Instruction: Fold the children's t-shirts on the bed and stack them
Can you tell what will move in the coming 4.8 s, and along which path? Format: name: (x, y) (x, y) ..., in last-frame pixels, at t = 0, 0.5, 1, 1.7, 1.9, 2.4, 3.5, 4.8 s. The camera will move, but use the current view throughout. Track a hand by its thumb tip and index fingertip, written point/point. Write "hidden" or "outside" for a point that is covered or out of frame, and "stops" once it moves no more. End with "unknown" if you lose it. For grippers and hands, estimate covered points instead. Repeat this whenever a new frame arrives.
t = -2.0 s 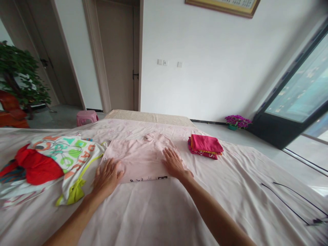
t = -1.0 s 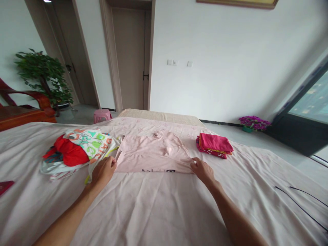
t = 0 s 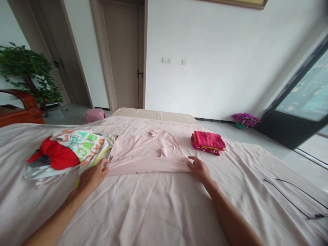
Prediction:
pale pink t-shirt with black print: (149, 153) (149, 152) (149, 153) (147, 155) (148, 154) (146, 158) stops
left hand: (106, 167)/(107, 165) (134, 167)/(139, 159) (126, 163)/(126, 154) (128, 163)/(127, 154) (127, 163)/(127, 154) (118, 143)/(124, 138) (118, 154)/(121, 153) (162, 166)/(166, 167)
right hand: (189, 161)/(189, 158) (181, 157)/(182, 151) (175, 147)/(174, 146) (165, 133)/(164, 133) (167, 135)/(165, 134) (172, 158)/(164, 153) (182, 156)/(179, 150) (180, 145)/(181, 141)

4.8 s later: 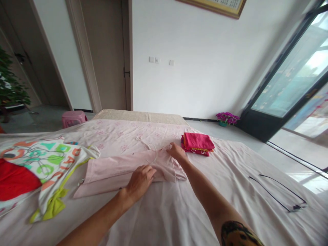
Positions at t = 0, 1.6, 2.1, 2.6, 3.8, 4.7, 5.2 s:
right hand: (170, 149)/(171, 145) (172, 150)/(171, 144) (174, 158)/(175, 153) (173, 159)/(173, 152) (172, 158)/(173, 154) (168, 160)/(165, 154) (161, 168)/(158, 159)

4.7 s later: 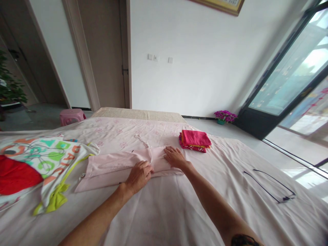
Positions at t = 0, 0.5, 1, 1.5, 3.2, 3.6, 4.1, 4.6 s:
pale pink t-shirt with black print: (132, 167) (132, 165) (131, 167) (131, 167) (130, 166) (132, 166) (134, 165) (157, 163)
left hand: (149, 172)/(153, 174) (128, 171)/(134, 169) (96, 163)/(102, 162) (91, 161)/(100, 158) unknown
right hand: (166, 156)/(164, 150) (159, 163)/(157, 154) (154, 171)/(150, 167) (155, 167)/(155, 170) (156, 155)/(153, 147) (153, 165)/(151, 156) (155, 165)/(152, 158) (167, 156)/(163, 152)

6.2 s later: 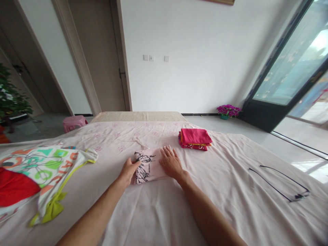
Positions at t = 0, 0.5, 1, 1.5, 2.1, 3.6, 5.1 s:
pale pink t-shirt with black print: (154, 167) (156, 164) (168, 159) (166, 162) (138, 165) (120, 183) (121, 182)
right hand: (160, 160)/(161, 150) (158, 155)/(153, 154) unknown

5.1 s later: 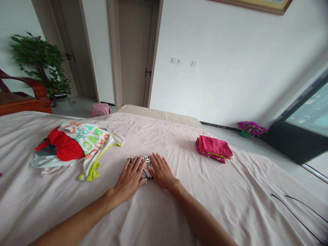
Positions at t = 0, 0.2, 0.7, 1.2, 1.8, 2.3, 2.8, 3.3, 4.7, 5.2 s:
pale pink t-shirt with black print: (146, 168) (145, 168) (144, 170) (157, 159) (164, 160) (207, 137) (219, 142) stops
left hand: (146, 176)/(147, 161) (139, 176)/(139, 161) (138, 165)/(133, 163) (150, 157)/(148, 153) (157, 160)/(154, 156) (149, 159)/(143, 153) (149, 160)/(144, 154) (149, 161)/(144, 154) (148, 164)/(147, 162) (146, 162)/(149, 160)
right hand: (150, 166)/(150, 154) (152, 170)/(152, 156) (153, 171)/(156, 157) (172, 158)/(167, 156) (171, 161)/(171, 159) (213, 140)/(215, 138) (223, 144)/(227, 146) (229, 149)/(234, 142) (204, 140)/(204, 136) (195, 142)/(194, 139)

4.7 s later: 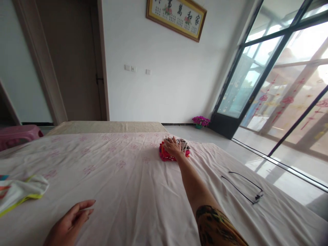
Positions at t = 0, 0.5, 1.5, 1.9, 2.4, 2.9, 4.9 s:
white colorful-print t-shirt with lime trim: (18, 191) (18, 191) (12, 194) (88, 199) (90, 196) (87, 199) (99, 157)
left hand: (89, 210)/(90, 203) (83, 210)/(92, 200) (50, 200)/(60, 191) (49, 222)/(53, 208) (48, 224)/(53, 211) (39, 224)/(46, 215) unknown
right hand: (164, 145)/(164, 140) (154, 151)/(153, 147) (134, 188)/(134, 178) (138, 183)/(136, 177) (136, 185)/(135, 180) (136, 185)/(136, 179) (146, 161)/(145, 160)

